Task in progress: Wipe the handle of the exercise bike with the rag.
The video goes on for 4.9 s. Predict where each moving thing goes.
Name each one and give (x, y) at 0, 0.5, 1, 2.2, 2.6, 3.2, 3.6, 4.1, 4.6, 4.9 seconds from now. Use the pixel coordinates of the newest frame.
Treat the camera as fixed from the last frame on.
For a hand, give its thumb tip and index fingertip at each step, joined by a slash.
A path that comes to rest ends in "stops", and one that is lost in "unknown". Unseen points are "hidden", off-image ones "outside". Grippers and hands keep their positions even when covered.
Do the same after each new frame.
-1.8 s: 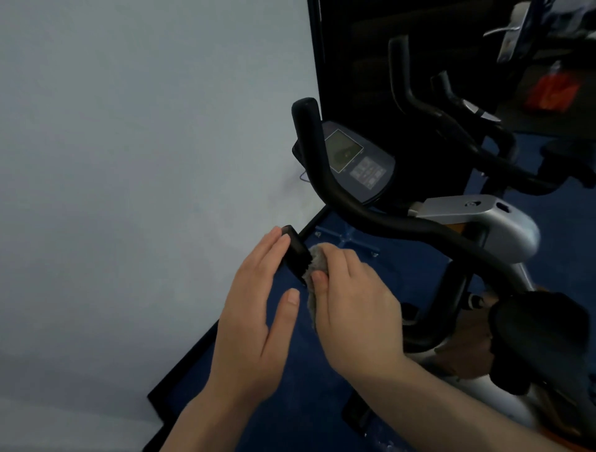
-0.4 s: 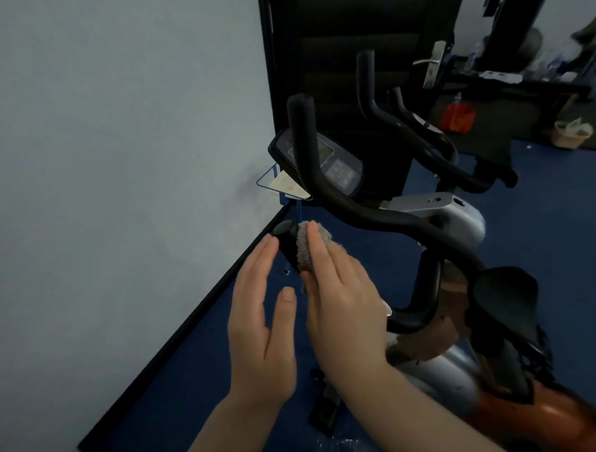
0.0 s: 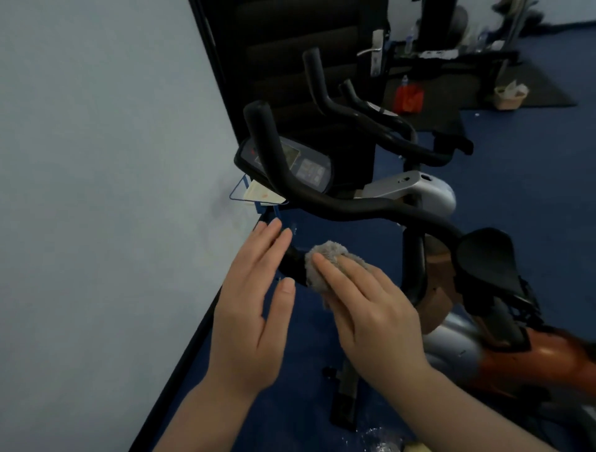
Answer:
gray cleaning rag: (326, 264) (388, 284) (412, 256) (394, 321) (406, 261) (353, 273) (304, 290) (271, 256) (291, 256) (346, 390)
left hand: (286, 271)/(287, 225) (358, 280)/(363, 259) (355, 274)/(364, 271) (349, 281)/(362, 263) (289, 267)/(278, 224) (288, 280)/(258, 235) (276, 277)/(259, 230) (282, 282)/(258, 238) (310, 334)/(272, 292) (325, 414)/(296, 370)
right hand: (330, 285)/(322, 254) (391, 287)/(383, 281) (413, 260)/(428, 223) (399, 305)/(391, 298) (408, 273)/(410, 229) (360, 280)/(350, 255) (305, 251)/(277, 252) (260, 223)/(240, 237) (305, 280)/(279, 263) (373, 432)/(347, 410)

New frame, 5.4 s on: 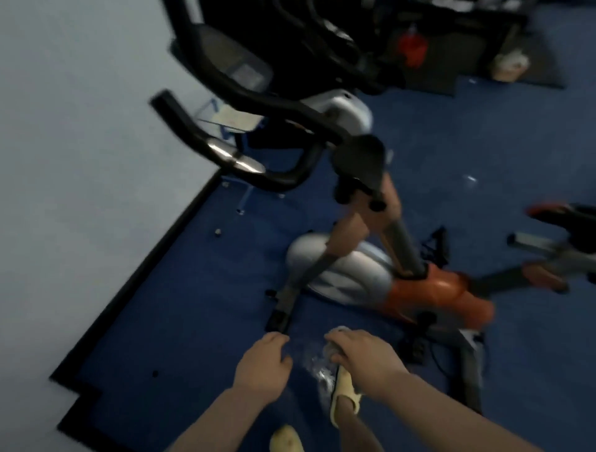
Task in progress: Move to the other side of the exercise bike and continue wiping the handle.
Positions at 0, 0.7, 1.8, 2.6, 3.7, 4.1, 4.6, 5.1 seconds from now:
gray cleaning rag: (335, 343) outside outside outside (530, 110) (465, 102) (410, 98) (411, 17)
left hand: (288, 349)/(289, 333) outside/(592, 448) outside outside (517, 134)/(505, 140) (456, 121)/(444, 128) (412, 116)/(405, 123) (409, 85)/(403, 80)
right hand: (337, 353)/(326, 334) outside outside outside (527, 107)/(514, 111) (463, 99)/(451, 103) (410, 97)/(400, 103) (411, 10)/(398, 3)

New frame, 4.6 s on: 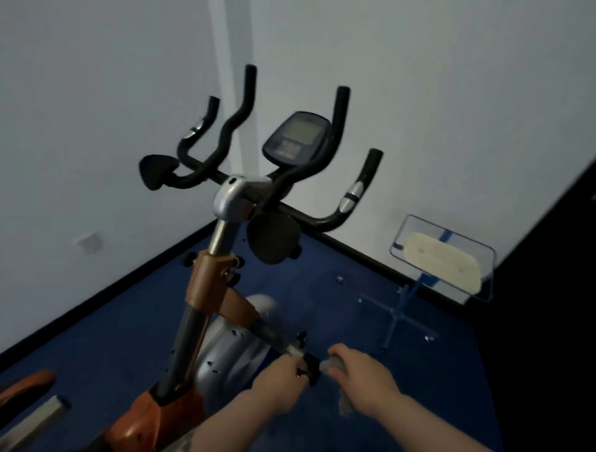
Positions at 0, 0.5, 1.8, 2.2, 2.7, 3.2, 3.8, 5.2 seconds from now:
gray cleaning rag: (335, 375) (304, 224) (279, 244) (280, 218) (291, 230) (301, 203) (286, 206) (349, 190)
left hand: (305, 373)/(306, 372) (247, 252)/(246, 237) (252, 229)/(256, 210) (255, 230)/(256, 209) (261, 235)/(256, 211) (278, 225)/(271, 200) (280, 208)/(267, 193) (356, 195)/(346, 177)
right hand: (327, 363)/(325, 350) (304, 216)/(305, 195) (294, 254)/(277, 244) (287, 222)/(285, 202) (294, 227)/(307, 211) (300, 197)/(307, 179) (278, 200)/(282, 199) (352, 196)/(342, 189)

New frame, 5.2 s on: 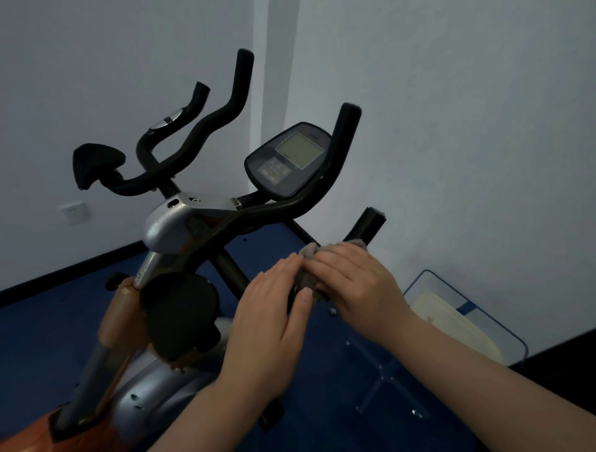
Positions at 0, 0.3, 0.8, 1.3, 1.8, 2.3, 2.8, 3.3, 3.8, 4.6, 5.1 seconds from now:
gray cleaning rag: (319, 261) (344, 239) (358, 216) (345, 259) (301, 295) (271, 308) (314, 278) (272, 297) (237, 284) (236, 204) (204, 235)
left hand: (309, 290)/(307, 249) (342, 269)/(342, 233) (357, 261)/(347, 230) (316, 282)/(324, 262) (213, 280)/(232, 260) (196, 293)/(220, 270) (208, 289)/(230, 279) (209, 293)/(233, 291) (181, 268)/(193, 250) (166, 228)/(166, 205) (167, 221)/(160, 196)
right hand: (321, 272)/(308, 256) (352, 248)/(332, 236) (369, 217)/(365, 195) (363, 252)/(378, 236) (317, 291)/(342, 280) (281, 307)/(307, 298) (316, 270)/(336, 235) (275, 305)/(276, 289) (223, 271)/(242, 274) (219, 175)/(222, 171) (181, 209)/(203, 198)

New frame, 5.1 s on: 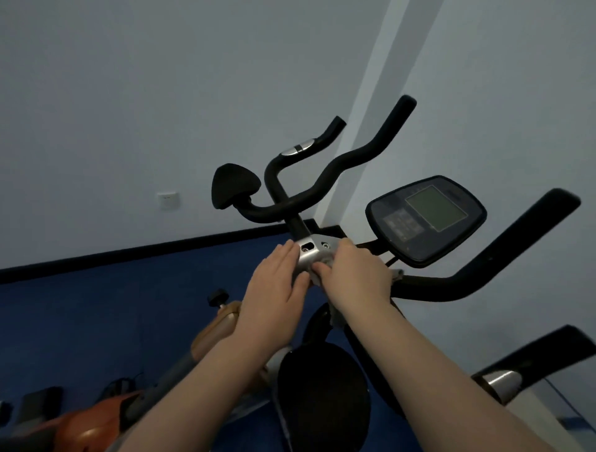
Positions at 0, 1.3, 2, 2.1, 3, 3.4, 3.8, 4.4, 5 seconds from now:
gray cleaning rag: (332, 289) (329, 297) (363, 284) (368, 280) (465, 270) (488, 255) (527, 225) (566, 207) (506, 254)
left hand: (305, 270)/(299, 238) (296, 319)/(294, 287) (350, 313)/(360, 268) (356, 311)/(363, 263) (436, 308)/(439, 264) (475, 305)/(474, 260) (493, 301)/(492, 252) (458, 307)/(484, 264) (402, 307)/(438, 275)
right hand: (315, 257)/(336, 247) (333, 309)/(315, 290) (375, 311)/(347, 303) (382, 307)/(356, 298) (500, 298)/(458, 275) (521, 270)/(490, 264) (564, 240)/(529, 231) (564, 210)/outside (512, 255)/(553, 245)

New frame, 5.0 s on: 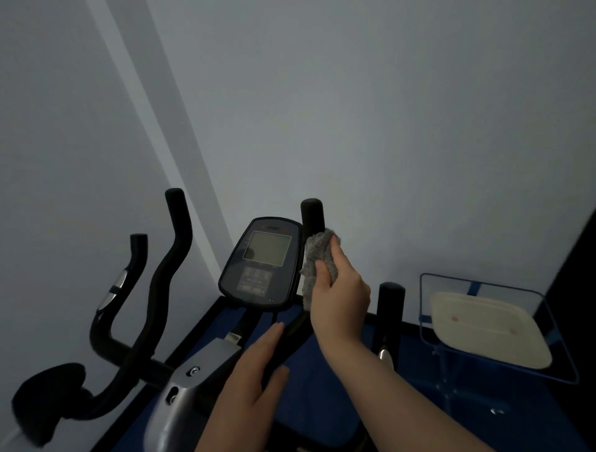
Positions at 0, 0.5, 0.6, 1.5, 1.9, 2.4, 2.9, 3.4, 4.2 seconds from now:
gray cleaning rag: (318, 261) (314, 289) (314, 296) (286, 237) (294, 256) (292, 290) (274, 332) (247, 410) outside
left hand: (286, 372)/(287, 321) (279, 378)/(277, 331) (276, 377)/(276, 331) (285, 348)/(285, 310) (286, 352)/(283, 312) (276, 366)/(273, 323) (241, 416)/(236, 371) outside/(221, 415) outside
right hand: (320, 259)/(335, 233) (322, 291)/(332, 266) (319, 298)/(330, 273) (288, 248)/(280, 228) (287, 260)/(303, 253) (294, 301)/(288, 302) (262, 341)/(261, 334) (259, 444)/(236, 415) outside

